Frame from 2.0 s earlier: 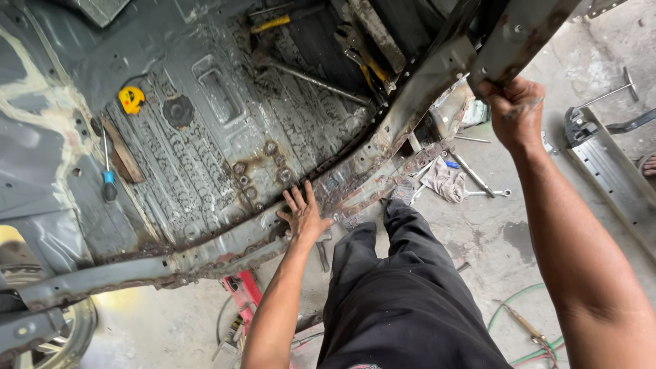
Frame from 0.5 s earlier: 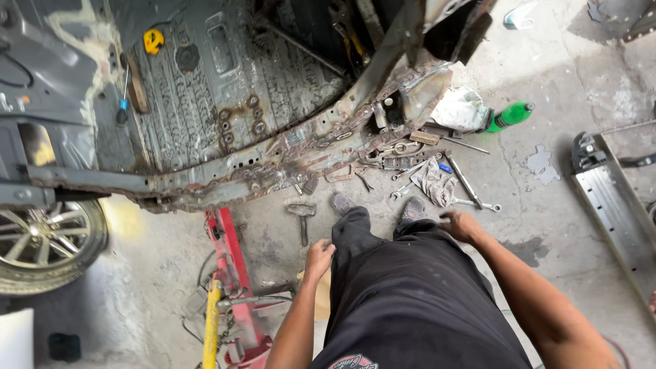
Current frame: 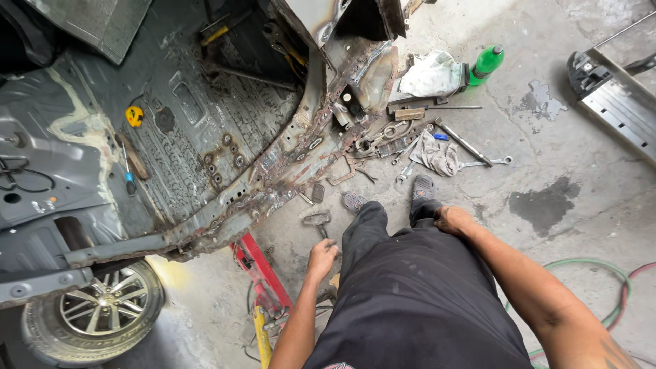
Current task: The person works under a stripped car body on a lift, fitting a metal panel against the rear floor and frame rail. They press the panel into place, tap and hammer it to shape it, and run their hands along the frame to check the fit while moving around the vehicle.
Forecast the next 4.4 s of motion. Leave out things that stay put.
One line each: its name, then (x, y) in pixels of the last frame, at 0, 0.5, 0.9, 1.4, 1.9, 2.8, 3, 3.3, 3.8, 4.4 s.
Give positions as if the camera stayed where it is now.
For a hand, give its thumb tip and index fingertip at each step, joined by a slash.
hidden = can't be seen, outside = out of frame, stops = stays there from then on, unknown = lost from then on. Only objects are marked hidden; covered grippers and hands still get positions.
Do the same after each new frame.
long curved grey metal panel: (234, 197) (234, 197) (234, 197) (234, 197) (234, 197) (234, 197) (236, 185) (217, 204) (206, 211) (228, 196)
left hand: (337, 245)/(337, 239) (345, 244)/(344, 238) (342, 252)/(343, 248) (341, 249)/(342, 245) (340, 243)/(342, 239) (335, 144)/(311, 129) (344, 88)/(308, 60) (341, 59)/(320, 35) (335, 66)/(311, 36) (338, 74)/(325, 55)
right hand: (428, 223)/(429, 215) (434, 208)/(431, 201) (456, 199)/(457, 194) (431, 194)/(428, 185) (451, 192)/(445, 184) (372, 155)/(368, 145) (378, 194)/(375, 186) (404, 200)/(404, 192) (400, 192)/(400, 184) (323, 112)/(329, 86)

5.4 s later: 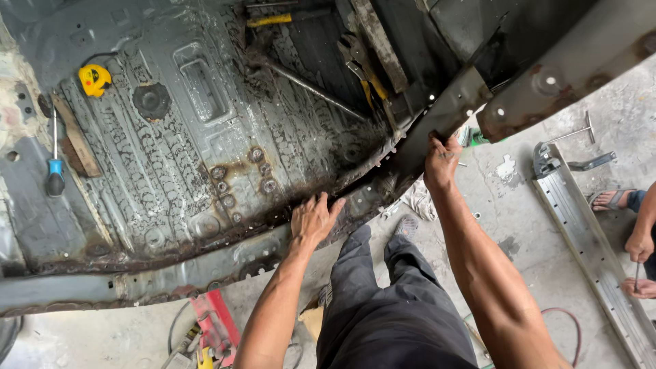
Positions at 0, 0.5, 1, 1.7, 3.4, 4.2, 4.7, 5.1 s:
long curved grey metal panel: (272, 246) (272, 243) (281, 232) (281, 233) (290, 240) (280, 247) (285, 245) (288, 238)
left hand: (341, 200)/(322, 192) (346, 194)/(332, 188) (220, 236)/(211, 232) (221, 230)/(216, 225) (211, 239)/(209, 252) (210, 236)/(210, 242) (244, 233)/(237, 231) (246, 233)/(240, 236)
right hand: (430, 128)/(430, 126) (435, 132)/(432, 130) (462, 118)/(446, 111) (460, 125)/(454, 116) unknown

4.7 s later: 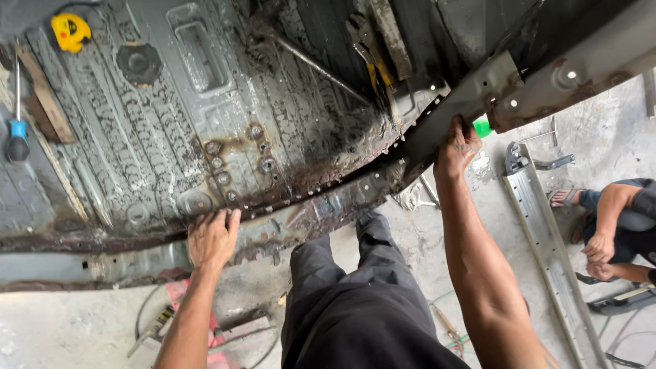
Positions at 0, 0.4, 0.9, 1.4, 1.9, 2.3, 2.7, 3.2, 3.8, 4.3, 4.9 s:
steel-handled hammer: (311, 64) (311, 64) (311, 64) (311, 64) (311, 64) (307, 61) (337, 126) (434, 173) (434, 160) (415, 175) (425, 169)
left hand: (237, 213)/(227, 212) (237, 214)/(230, 217) (236, 211)/(227, 197) (235, 215)/(227, 192) stops
right hand: (458, 116)/(454, 115) (446, 130)/(443, 133) (441, 127)/(439, 132) (368, 177)/(365, 166) (395, 115)/(395, 87) (330, 88)/(329, 61) (351, 179)/(365, 179) (434, 189)/(449, 203) (434, 181)/(448, 193) (424, 198)/(439, 202) (428, 192)/(445, 203)

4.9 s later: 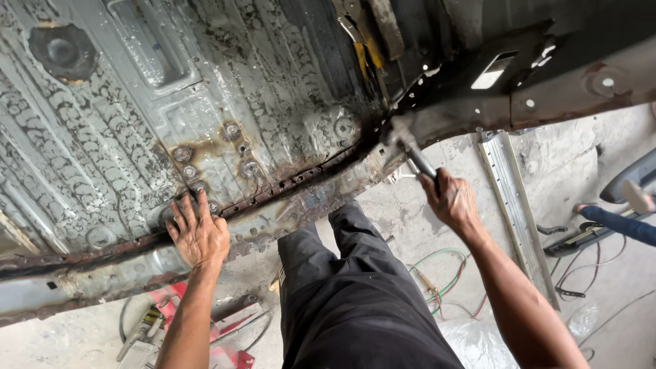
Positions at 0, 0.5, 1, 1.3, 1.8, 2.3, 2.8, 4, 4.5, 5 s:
steel-handled hammer: (421, 161) (428, 189) (426, 251) (449, 252) (434, 254) (430, 248) (429, 249) (425, 282) stops
long curved grey metal panel: (275, 215) (267, 212) (321, 179) (221, 263) (218, 254) (186, 267) (203, 277) (297, 231) (294, 229) (253, 263)
left hand: (214, 217)/(199, 191) (212, 206)/(196, 191) (337, 89)/(339, 84) (352, 94)/(356, 94) (356, 72)/(359, 75) (346, 63)/(350, 64) (375, 52)/(378, 55) (396, 18)/(397, 24) (369, 68)/(366, 67) (374, 166)/(352, 127)
right hand: (421, 180)/(438, 190) (409, 205)/(418, 219) (408, 270)/(411, 281) (425, 267)/(421, 283) (413, 266)/(407, 284) (408, 260)/(404, 279) (406, 257)/(402, 276) (400, 278)/(397, 299) stops

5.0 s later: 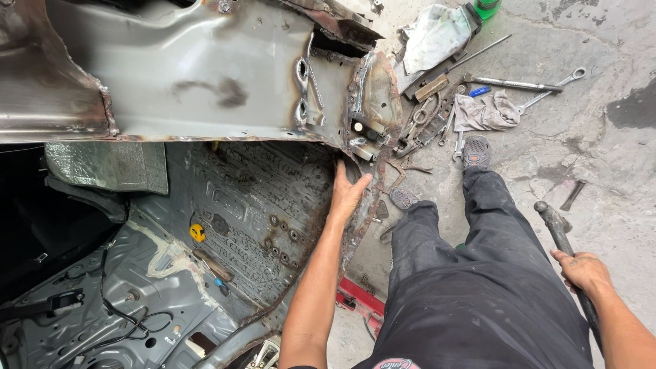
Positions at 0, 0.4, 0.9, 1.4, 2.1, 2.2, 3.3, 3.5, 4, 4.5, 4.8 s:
steel-handled hammer: (563, 246) (557, 234) (567, 239) (561, 230) (561, 234) (561, 234) (555, 226) (554, 228) (548, 217) stops
right hand: (548, 246)/(563, 275) (543, 234)/(558, 259) (552, 241)/(569, 269) (545, 232)/(566, 261) (544, 236)/(567, 265) (545, 235)/(567, 266) (538, 229)/(560, 253) (538, 230)/(560, 247) (524, 218)/(547, 238) (529, 222)/(551, 245) (528, 221)/(551, 240)

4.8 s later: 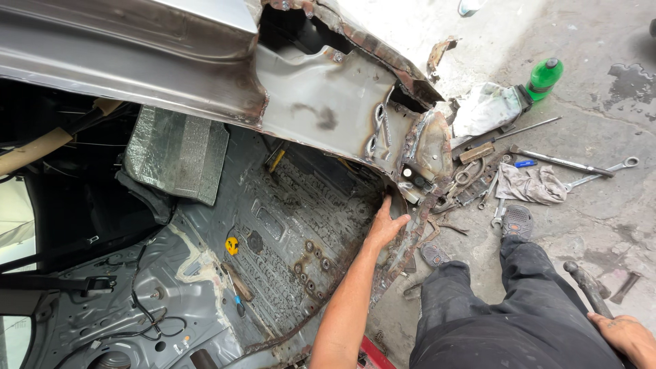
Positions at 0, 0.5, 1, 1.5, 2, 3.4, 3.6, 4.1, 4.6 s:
long curved grey metal panel: (313, 328) (321, 322) (329, 316) stops
right hand: (576, 299)/(601, 326) (584, 303)/(615, 344) (588, 305)/(619, 335) (591, 306)/(619, 330) (584, 305)/(611, 325) (591, 304)/(623, 322) (588, 302)/(619, 319) (592, 304)/(620, 324) (591, 304)/(617, 323)

